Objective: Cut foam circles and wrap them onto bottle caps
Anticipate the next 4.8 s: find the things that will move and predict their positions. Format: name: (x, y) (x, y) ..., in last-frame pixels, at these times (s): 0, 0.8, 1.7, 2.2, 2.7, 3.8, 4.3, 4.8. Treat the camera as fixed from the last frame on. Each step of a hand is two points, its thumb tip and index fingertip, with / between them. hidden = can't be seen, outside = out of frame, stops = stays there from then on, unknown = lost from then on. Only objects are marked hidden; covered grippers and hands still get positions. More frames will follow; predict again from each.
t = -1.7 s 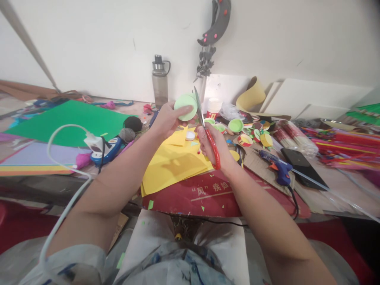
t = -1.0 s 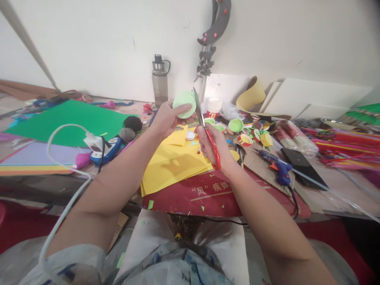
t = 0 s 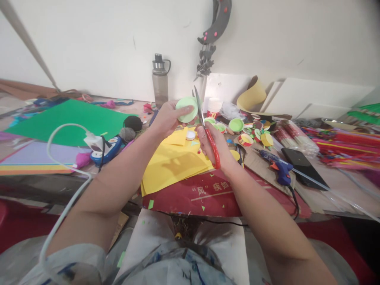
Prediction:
light green foam circle: (186, 109) (185, 106) (186, 107) (184, 105) (182, 103) (186, 107) stops
left hand: (200, 107)/(195, 111) (194, 104)/(191, 107) (197, 105)/(193, 109) (195, 104)/(190, 107) (193, 102)/(188, 103) (197, 109)/(193, 109) (195, 108)/(192, 107) (194, 107)/(191, 106)

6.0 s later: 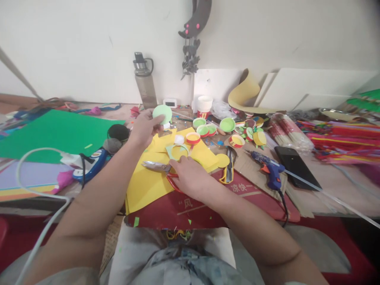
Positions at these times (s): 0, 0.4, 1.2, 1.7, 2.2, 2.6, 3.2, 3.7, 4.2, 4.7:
light green foam circle: (162, 115) (175, 125) (165, 118) (145, 105) (156, 111) (129, 101) (125, 97) (132, 100) (139, 103) (157, 111)
yellow foam piece with round hole: (164, 143) (164, 143) (164, 143) (164, 143) (164, 143) (164, 143) (164, 143) (164, 143) (164, 143) (178, 127)
red bottle cap with yellow foam: (193, 139) (193, 139) (193, 139) (193, 139) (189, 142) (181, 143) (138, 154) (126, 159) stops
left hand: (168, 116)/(162, 113) (179, 121)/(173, 126) (168, 117)/(161, 119) (148, 104)/(139, 108) (158, 112)/(152, 112) (132, 99)/(127, 104) (126, 97)/(120, 101) (134, 98)/(128, 102) (142, 98)/(136, 104) (162, 110)/(154, 114)
right hand: (176, 174)/(172, 166) (180, 145)/(181, 130) (198, 131)/(197, 127) (197, 137)/(194, 133) (195, 145)/(190, 143) (189, 143)/(186, 144) (146, 150)/(144, 153) (158, 140)/(155, 138) (166, 154)/(162, 139) (192, 127)/(187, 124)

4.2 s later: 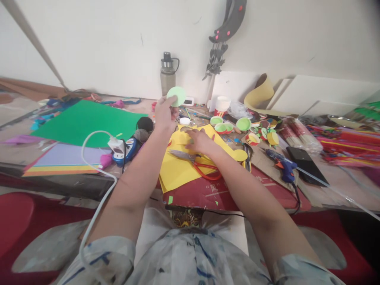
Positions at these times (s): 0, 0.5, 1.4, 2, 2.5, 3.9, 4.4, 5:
red-handled scissors: (192, 159) (192, 159) (192, 159) (192, 159) (192, 159) (221, 119) (215, 130) (216, 130)
light green foam circle: (176, 97) (190, 105) (189, 141) stops
yellow foam piece with round hole: (182, 138) (202, 121) (193, 106) (185, 105) (183, 103) (183, 94) (194, 106) (194, 108)
left hand: (177, 92)/(171, 97) (194, 105)/(186, 107) (192, 106)/(193, 103) (184, 101)/(184, 102) (190, 106)/(187, 105) (192, 100)/(186, 96) (203, 102)/(199, 106) (200, 105)/(200, 110)
right hand: (186, 146)/(183, 132) (214, 122)/(208, 119) (217, 115)/(209, 103) (206, 141)/(206, 141) (210, 136)/(209, 137) (209, 127)/(211, 111) (207, 127)/(205, 134) (209, 126)/(206, 135)

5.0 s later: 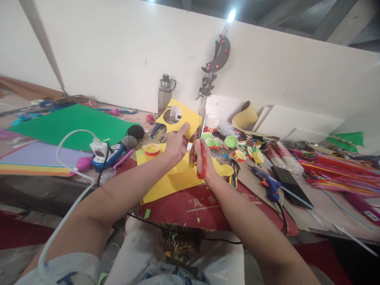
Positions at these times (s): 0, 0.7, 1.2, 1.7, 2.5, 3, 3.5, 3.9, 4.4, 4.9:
red-handled scissors: (201, 141) (200, 141) (200, 141) (196, 141) (190, 141) (194, 141) (197, 143) (198, 143) (199, 141) (201, 140)

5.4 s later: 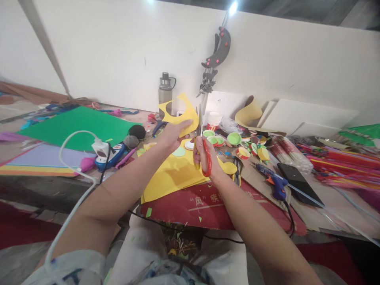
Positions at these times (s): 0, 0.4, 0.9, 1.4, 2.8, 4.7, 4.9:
yellow foam piece with round hole: (181, 115) (181, 113) (180, 113) (184, 112) (187, 111) (192, 111) (191, 112)

